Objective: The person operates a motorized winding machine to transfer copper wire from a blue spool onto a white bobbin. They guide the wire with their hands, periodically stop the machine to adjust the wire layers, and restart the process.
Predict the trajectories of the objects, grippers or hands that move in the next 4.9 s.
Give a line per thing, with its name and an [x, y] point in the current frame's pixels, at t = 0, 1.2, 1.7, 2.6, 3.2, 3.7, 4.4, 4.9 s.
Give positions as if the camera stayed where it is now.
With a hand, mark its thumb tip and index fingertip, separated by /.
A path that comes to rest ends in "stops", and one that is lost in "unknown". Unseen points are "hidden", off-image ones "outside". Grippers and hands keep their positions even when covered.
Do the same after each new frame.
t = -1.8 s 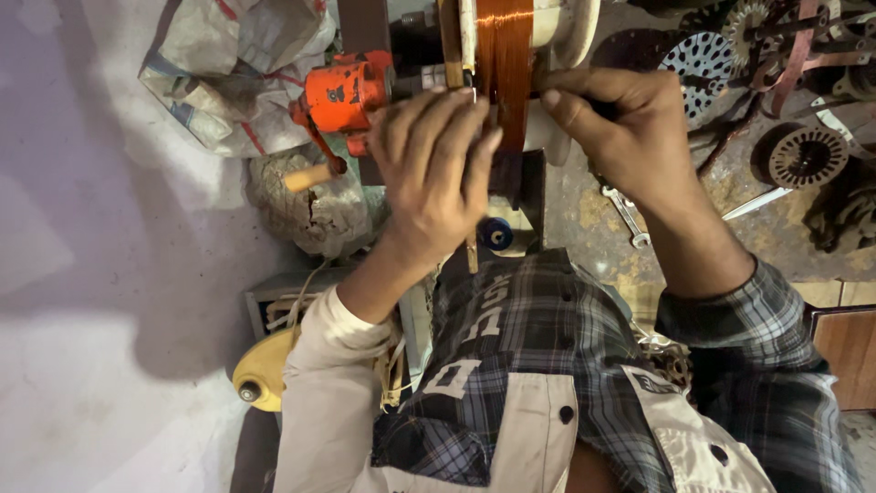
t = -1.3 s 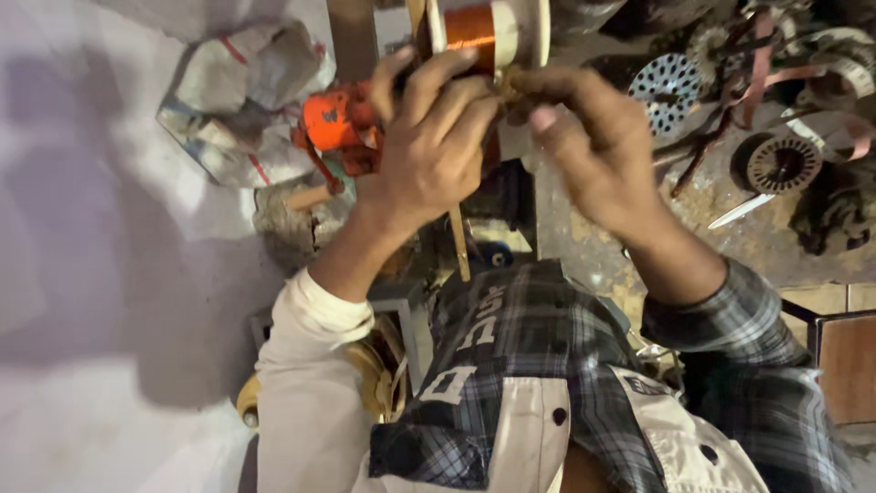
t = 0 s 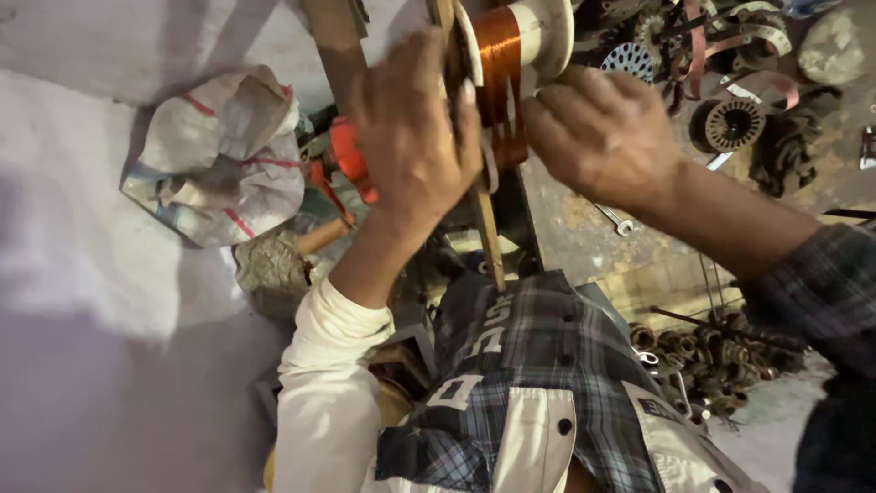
wooden winding arm with white bobbins and copper coil: [501, 79] [521, 78] [522, 74] [491, 47] [495, 53] [466, 56] [472, 49] [495, 72]
left hand: [469, 91]/[436, 37] [481, 96]/[473, 40] [483, 94]/[471, 41] [511, 97]/[502, 88] [508, 102]/[507, 94] [497, 106]/[493, 89] [503, 112]/[486, 67] [505, 87]/[501, 49]
right hand: [540, 109]/[535, 90] [556, 119]/[559, 120] [557, 112]/[562, 107] [548, 75]/[527, 74] [540, 118]/[532, 84] [519, 136]/[519, 112] [487, 146]/[473, 99] unknown

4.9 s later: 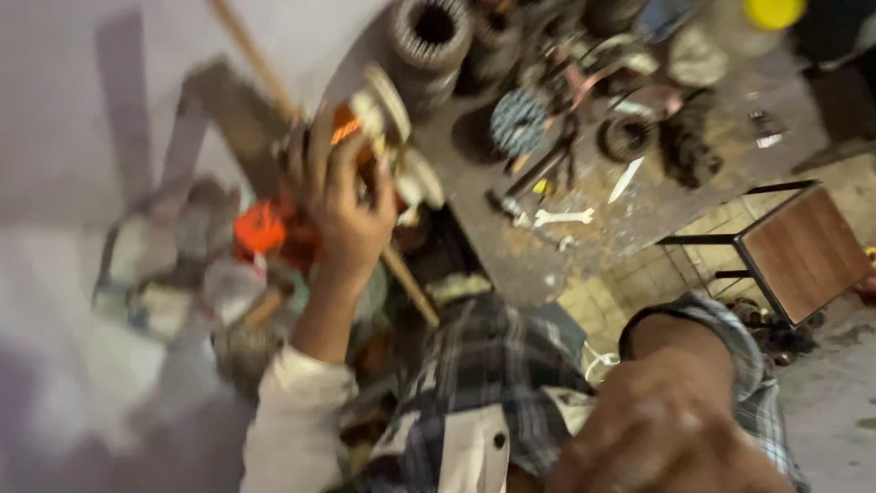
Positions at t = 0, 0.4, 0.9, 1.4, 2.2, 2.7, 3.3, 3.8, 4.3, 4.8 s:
wooden winding arm with white bobbins and copper coil: [367, 151] [368, 162] [375, 148] [368, 138] [352, 134] [365, 126] [352, 129] [354, 124] [362, 141] [353, 122]
orange crank with wooden handle: [263, 310] [268, 297] [274, 284] [251, 244] [232, 253] [176, 166] [251, 284] [208, 190] [198, 267] [258, 259]
left hand: [381, 160]/[364, 133] [333, 244]/[266, 219] [305, 291]/[250, 263] [277, 283]/[262, 251] [243, 297]/[253, 267] [184, 161]/[170, 137] [268, 298]/[253, 295] [198, 159]/[183, 146] [201, 276]/[191, 258] [274, 262]/[257, 252]

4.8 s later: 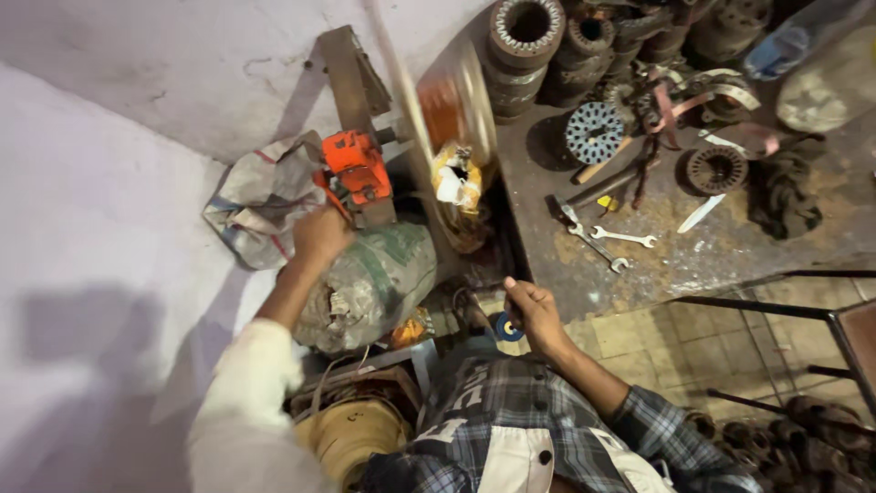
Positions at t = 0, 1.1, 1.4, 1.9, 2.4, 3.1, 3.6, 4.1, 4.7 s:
orange crank with wooden handle: [334, 212] [285, 125] [336, 204] [309, 136] [284, 149] [285, 139] [323, 223] [337, 202] [330, 177]
left hand: [346, 217]/[334, 205] [294, 121]/[269, 71] [351, 205]/[336, 207] [312, 121]/[302, 98] [287, 160]/[279, 120] [291, 137]/[272, 103] [316, 245]/[312, 223] [352, 213]/[342, 204] [340, 168]/[321, 151]

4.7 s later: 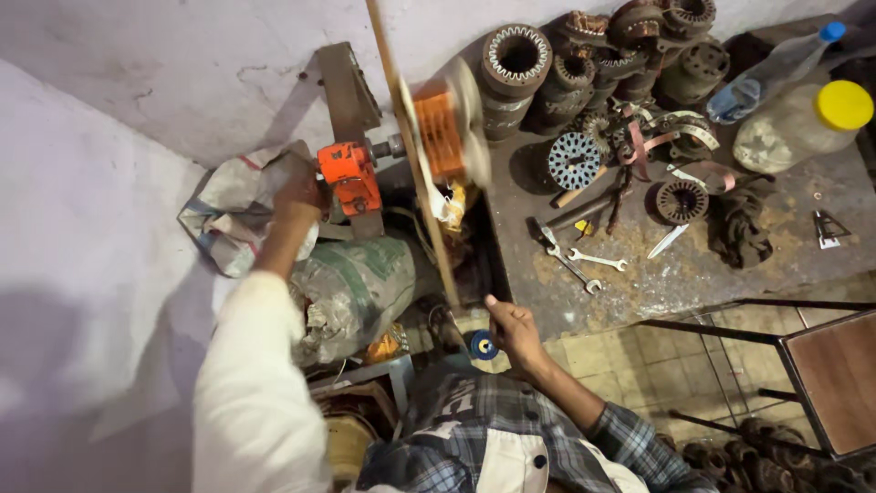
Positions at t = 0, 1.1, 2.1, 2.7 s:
orange crank with wooden handle: [315, 189] [278, 144] [319, 215] [315, 190]
left hand: [326, 180]/[307, 162] [277, 142]/[257, 91] [335, 231]/[327, 226] [325, 182]/[316, 170]

